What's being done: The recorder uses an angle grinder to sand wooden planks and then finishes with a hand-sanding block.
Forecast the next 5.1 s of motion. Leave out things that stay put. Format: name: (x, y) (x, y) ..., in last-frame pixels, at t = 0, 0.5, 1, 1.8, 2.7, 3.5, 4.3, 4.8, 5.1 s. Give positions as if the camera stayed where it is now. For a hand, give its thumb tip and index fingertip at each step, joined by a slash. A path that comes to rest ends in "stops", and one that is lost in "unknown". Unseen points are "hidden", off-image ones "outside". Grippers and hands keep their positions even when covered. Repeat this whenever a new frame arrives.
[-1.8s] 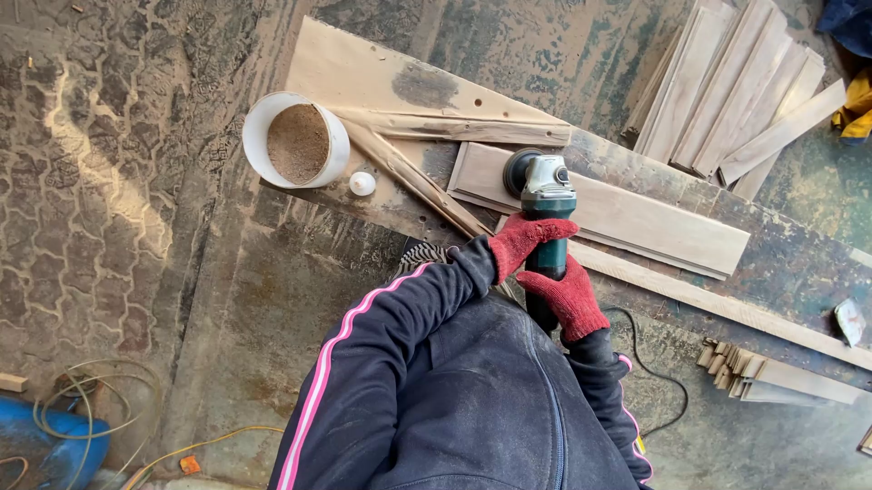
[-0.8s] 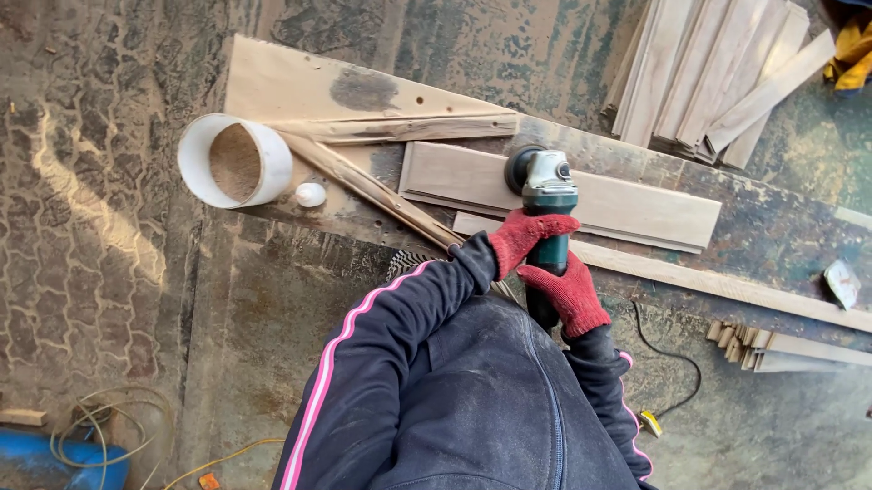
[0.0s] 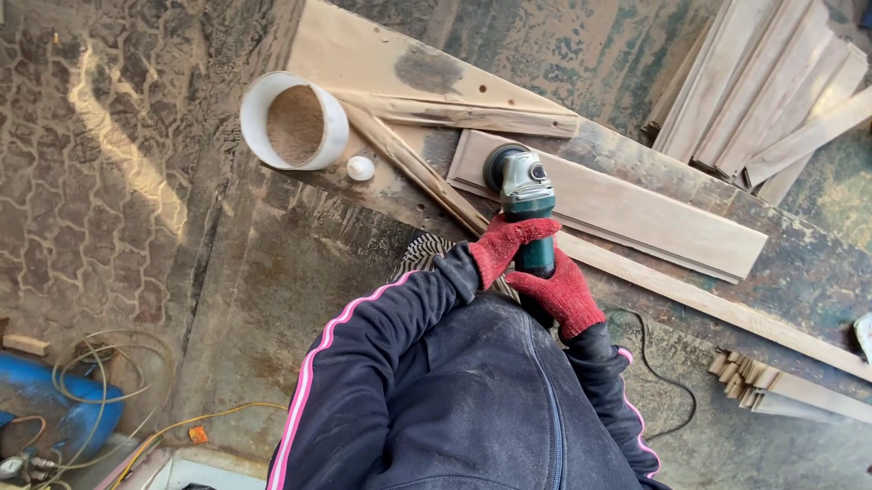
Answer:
teal angle grinder: (529, 215) (529, 223) (546, 241) (613, 253) (635, 239) (631, 230) (614, 224) (622, 228) (586, 231)
left hand: (558, 225)/(547, 215) (554, 234)/(545, 222) (566, 257)/(555, 246) (638, 267)/(622, 257) (662, 255)/(641, 242) (661, 244)/(641, 233) (643, 233)/(624, 223) (655, 242)/(632, 233) (616, 244)/(598, 235)
right hand: (499, 282)/(527, 266) (495, 281)/(525, 266) (500, 290)/(527, 283) (572, 301)/(593, 295) (591, 290)/(610, 286) (587, 281)/(606, 276) (582, 279)/(600, 271) (583, 280)/(602, 277) (563, 291)/(584, 278)

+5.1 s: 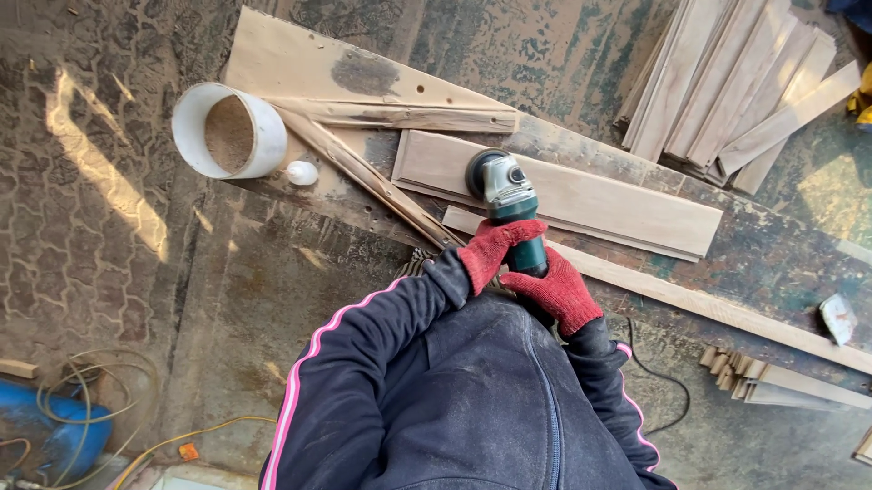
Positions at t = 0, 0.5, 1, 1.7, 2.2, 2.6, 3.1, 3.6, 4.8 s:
teal angle grinder: (515, 216) (567, 230) (503, 220) (582, 221) (513, 184) (525, 179) (545, 190) (498, 206) (464, 223)
wide grooved wooden plank: (556, 195) (556, 195) (556, 195) (556, 195) (556, 195) (556, 195) (556, 195) (556, 195) (501, 138)
left hand: (542, 227)/(532, 220) (590, 246)/(578, 237) (530, 231)/(522, 225) (607, 236)/(594, 224) (544, 186)/(530, 182) (553, 182)/(536, 180) (571, 199)/(556, 192) (520, 212)/(505, 208) (360, 194)/(363, 164)
right hand: (493, 281)/(520, 265) (525, 287)/(548, 281) (483, 288)/(509, 268) (539, 276)/(563, 272) (492, 253)/(520, 236) (499, 248)/(524, 232) (516, 256)/(539, 243) (474, 252)/(508, 228) (436, 259)/(468, 243)

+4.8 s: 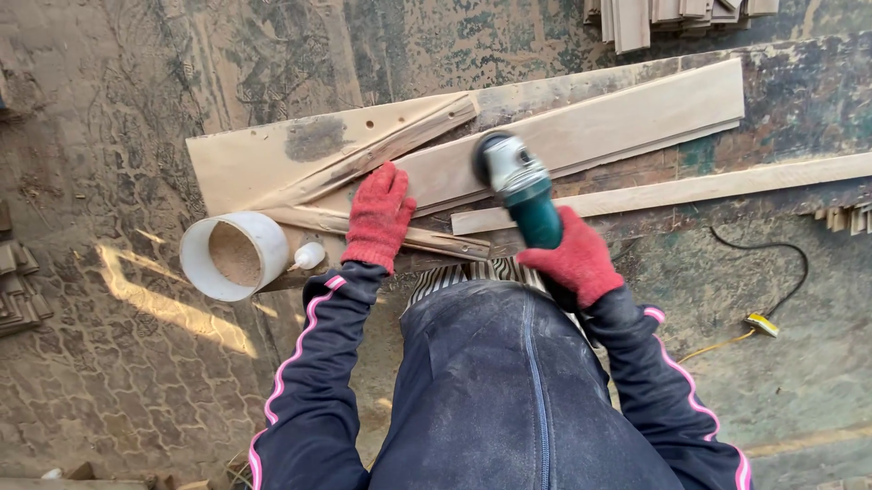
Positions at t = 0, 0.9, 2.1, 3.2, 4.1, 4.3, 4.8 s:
teal angle grinder: (531, 204) (590, 205) (528, 214) outside outside outside outside
wide grooved wooden plank: (556, 143) (567, 146) (573, 142) (599, 186) outside outside outside
left hand: (412, 202)/(404, 172) (411, 200)/(405, 171) (405, 200)/(398, 173) (528, 227)/(501, 148) outside (861, 90)/(827, 92) (838, 127)/(803, 146)
right hand: (513, 257)/(542, 222) (553, 251)/(590, 221) (509, 264)/(538, 225) (838, 312)/(837, 274) outside outside outside

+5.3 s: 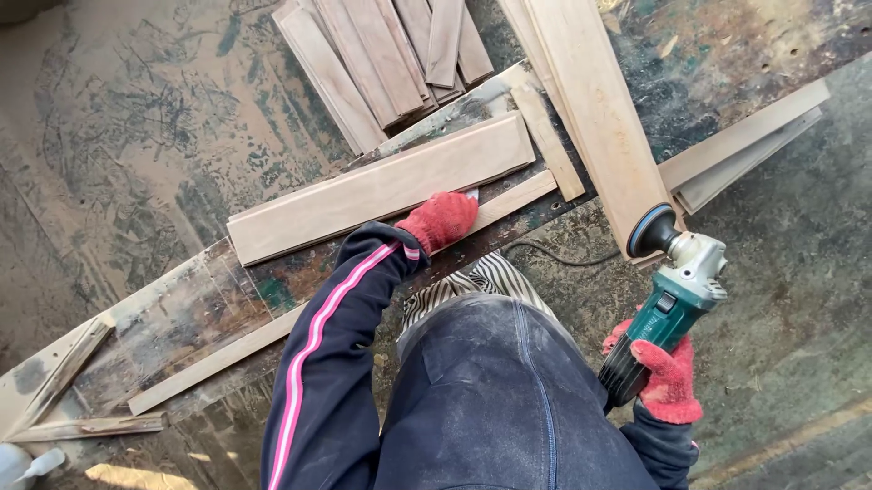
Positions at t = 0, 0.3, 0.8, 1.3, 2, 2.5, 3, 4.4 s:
teal angle grinder: (673, 302) (684, 301) (685, 330) (687, 334) (536, 280) (509, 272) (484, 240) (404, 272)
wide grooved wooden plank: (383, 188) (383, 188) (383, 188) (383, 188) (358, 224) (346, 207) (372, 215) (364, 219)
white sandpaper piece: (471, 196) (477, 197) (633, 117) (640, 131) stops
left hand: (472, 212)/(465, 211) (478, 209)/(481, 201) (638, 131)/(647, 117) (577, 134)/(574, 100) (362, 228)/(327, 205) (354, 210)/(320, 195) (343, 210)/(323, 197) (318, 241)/(299, 226)
right hand: (641, 352)/(644, 309) (650, 351)/(655, 307) (652, 373)/(657, 335) (656, 376)/(658, 333) (515, 322)/(524, 289) (496, 310)/(497, 286) (453, 282)/(484, 245) (387, 307)/(415, 266)

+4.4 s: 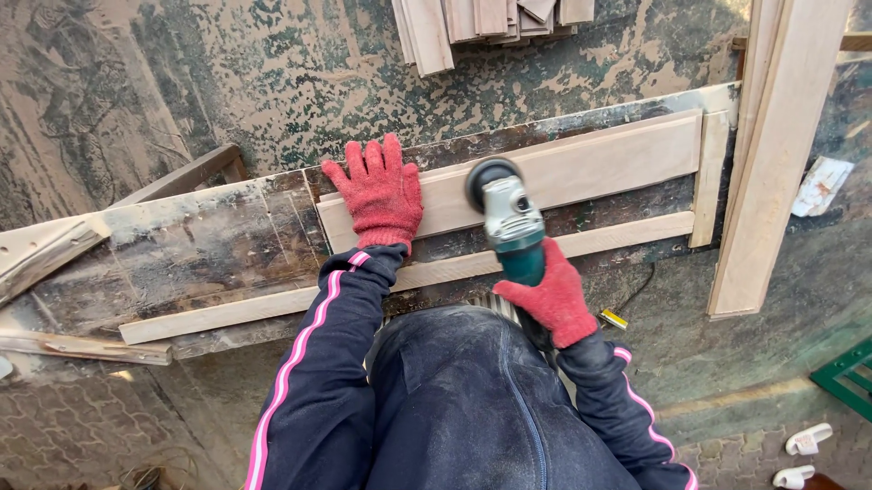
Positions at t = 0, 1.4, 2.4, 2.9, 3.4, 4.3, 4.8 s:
teal angle grinder: (519, 249) (630, 219) (626, 216) (519, 250) (523, 249) (535, 254) (578, 241)
wide grooved wooden plank: (515, 178) (493, 187) (498, 181) (506, 174) (507, 173) (508, 169) (498, 168)
right hand: (493, 288)/(528, 243) (578, 251)/(615, 226) (573, 247)/(615, 220) (491, 292)/(526, 246) (494, 291)/(528, 245) (504, 293)/(539, 250) (535, 274)/(575, 240)

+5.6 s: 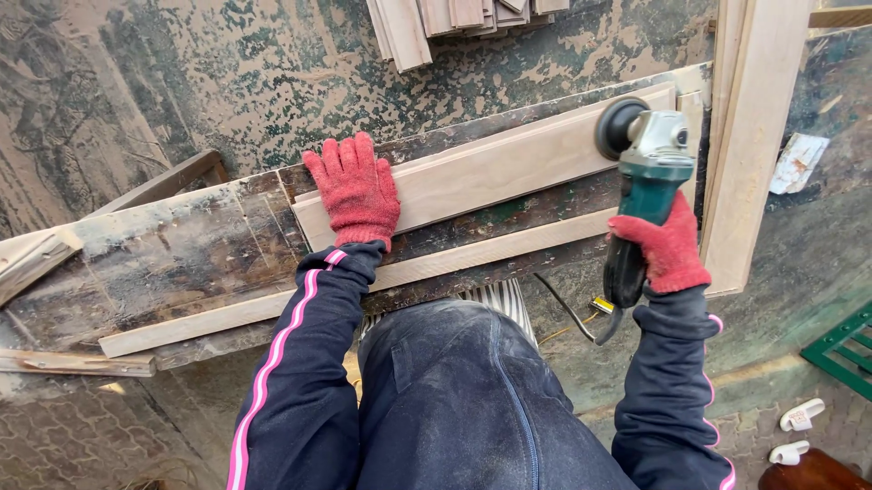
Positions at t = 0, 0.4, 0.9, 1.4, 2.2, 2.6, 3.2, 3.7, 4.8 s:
teal angle grinder: (650, 184) (568, 225) (668, 203) (533, 243) (534, 230) (675, 190) (655, 204) (737, 265) (557, 250)
wide grooved wooden plank: (488, 166) (490, 166) (486, 166) (486, 168) (480, 166) (478, 168) (486, 160) (482, 193) (489, 192)
left hand: (385, 159)/(362, 131) (383, 161)/(362, 133) (381, 163)/(359, 136) (379, 168)/(358, 140) (375, 166)/(354, 139) (374, 165)/(352, 137) (382, 166)/(370, 137) (402, 195)/(400, 169) (463, 177)/(441, 141)
right hand: (599, 224)/(637, 195) (531, 264)/(567, 224) (612, 239)/(652, 206) (513, 283)/(540, 243) (504, 273)/(534, 230) (618, 225)/(659, 194) (603, 243)/(643, 210) (710, 299)/(703, 251) (533, 276)/(561, 241)

